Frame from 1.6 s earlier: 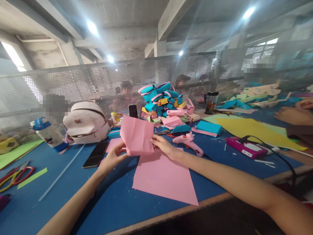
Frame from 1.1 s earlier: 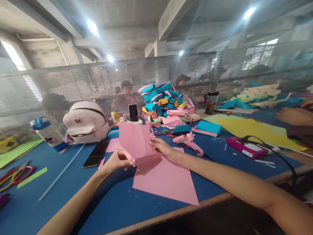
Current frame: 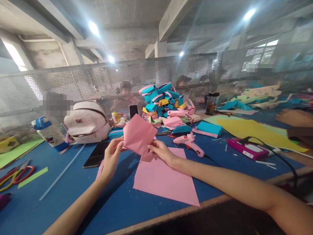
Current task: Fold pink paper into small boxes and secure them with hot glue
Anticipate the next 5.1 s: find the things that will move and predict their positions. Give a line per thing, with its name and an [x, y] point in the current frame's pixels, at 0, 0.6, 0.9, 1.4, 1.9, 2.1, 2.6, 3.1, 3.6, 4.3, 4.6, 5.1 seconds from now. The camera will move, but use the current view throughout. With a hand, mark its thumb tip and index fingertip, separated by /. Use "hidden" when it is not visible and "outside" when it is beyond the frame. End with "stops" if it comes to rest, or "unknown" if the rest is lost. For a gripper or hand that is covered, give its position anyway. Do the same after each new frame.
folded pink paper box: [139, 135] [139, 136] [141, 142] [142, 147] [139, 139] [139, 138] [141, 142] [141, 139] [142, 141] [138, 145] [138, 150] [138, 148]
left hand: [125, 143]/[125, 140] [126, 144]/[128, 144] [135, 152]/[133, 151] [133, 154]/[138, 147] [129, 146]/[122, 132] [128, 144]/[132, 139] [131, 147]/[131, 144] [130, 147]/[128, 142] [132, 148]/[134, 142] [135, 160]/[133, 146] [135, 165]/[134, 151] [136, 165]/[136, 149]

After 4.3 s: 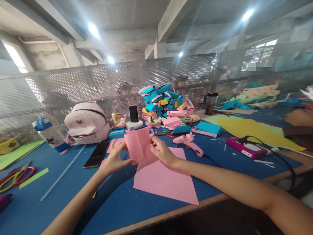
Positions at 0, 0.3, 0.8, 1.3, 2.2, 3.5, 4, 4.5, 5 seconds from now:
folded pink paper box: [138, 145] [138, 150] [138, 148] [140, 150] [132, 140] [140, 146] [140, 151] [139, 155] [140, 155]
left hand: [135, 160]/[133, 146] [135, 165]/[134, 151] [136, 164]/[135, 149] [141, 169]/[142, 157] [136, 151]/[134, 144] [140, 161]/[133, 137] [138, 160]/[134, 136] unknown
right hand: [151, 145]/[152, 147] [151, 147]/[152, 148] [151, 146]/[152, 147] [152, 145]/[152, 146] [145, 151]/[140, 143] [141, 161]/[142, 160] [143, 157]/[141, 160] [140, 162]/[139, 156] [141, 156]/[143, 154]

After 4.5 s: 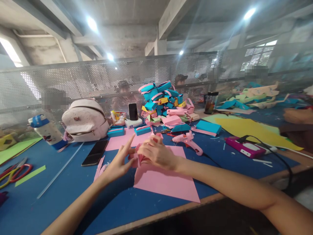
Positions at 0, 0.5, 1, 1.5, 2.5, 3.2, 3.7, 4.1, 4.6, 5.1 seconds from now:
folded pink paper box: [138, 153] [139, 153] [142, 154] [142, 155] [143, 154] [144, 151] [138, 146] [139, 148] [140, 147] [142, 147]
right hand: [139, 160]/[138, 154] [141, 154]/[143, 152] [141, 151]/[143, 151] [142, 152]/[145, 151] [144, 149]/[145, 150] [145, 147]/[147, 148] [144, 148]/[140, 149] [141, 154]/[139, 156] [141, 153]/[140, 155] [142, 150]/[145, 143]

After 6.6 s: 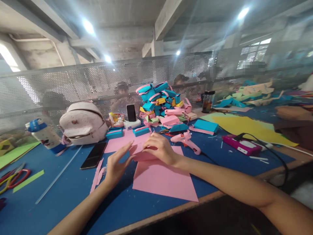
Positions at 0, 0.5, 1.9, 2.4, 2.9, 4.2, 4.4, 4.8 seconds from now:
folded pink paper box: [142, 153] [142, 151] [140, 149] [145, 156] [144, 155] [135, 150] stops
pink hot glue gun: [185, 140] [185, 140] [185, 140] [185, 140] [184, 138] [152, 150] stops
right hand: [142, 149]/[144, 151] [142, 148]/[144, 150] [143, 147]/[144, 149] [189, 148]/[196, 154] [183, 143]/[182, 142] [152, 157]/[159, 162] [153, 157]/[156, 162] [155, 156]/[167, 162]

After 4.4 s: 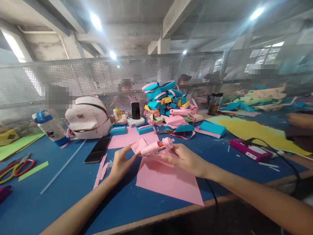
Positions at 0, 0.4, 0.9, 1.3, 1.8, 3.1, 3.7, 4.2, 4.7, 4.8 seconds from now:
folded pink paper box: [140, 147] [140, 146] [140, 147] [141, 147] [143, 147] [145, 149] [149, 149] stops
pink hot glue gun: [159, 148] [161, 148] [164, 148] [168, 149] [171, 149] hidden [183, 126] [190, 134] [192, 137] [194, 137]
right hand: [161, 155]/[164, 160] [163, 155]/[174, 162] [167, 155]/[180, 161] [170, 155]/[182, 163] [174, 156]/[180, 164] unknown

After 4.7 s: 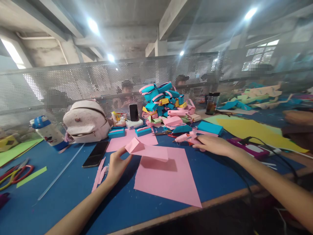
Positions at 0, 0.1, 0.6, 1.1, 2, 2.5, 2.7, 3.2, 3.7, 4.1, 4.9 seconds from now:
folded pink paper box: [146, 150] [146, 150] [142, 147] [145, 154] [145, 169] [145, 172] [145, 174] [145, 176] [145, 176] [145, 176] [146, 156]
left hand: [132, 153]/[133, 146] [132, 153]/[134, 146] [132, 153]/[134, 146] [130, 150]/[139, 147] [139, 158]/[142, 160] [145, 164]/[138, 173] [146, 165]/[141, 174] [146, 169]/[144, 176] [147, 170]/[144, 177] [147, 170]/[147, 176] [145, 168]/[138, 141]
right hand: [192, 140]/[201, 146] [195, 137]/[201, 138] [154, 147]/[152, 149] [155, 146]/[155, 148] [151, 158]/[152, 158] [151, 167]/[152, 164] [151, 169]/[152, 166] [150, 168]/[152, 167] [150, 169]/[152, 167] [151, 170]/[152, 167] [152, 151]/[153, 151]

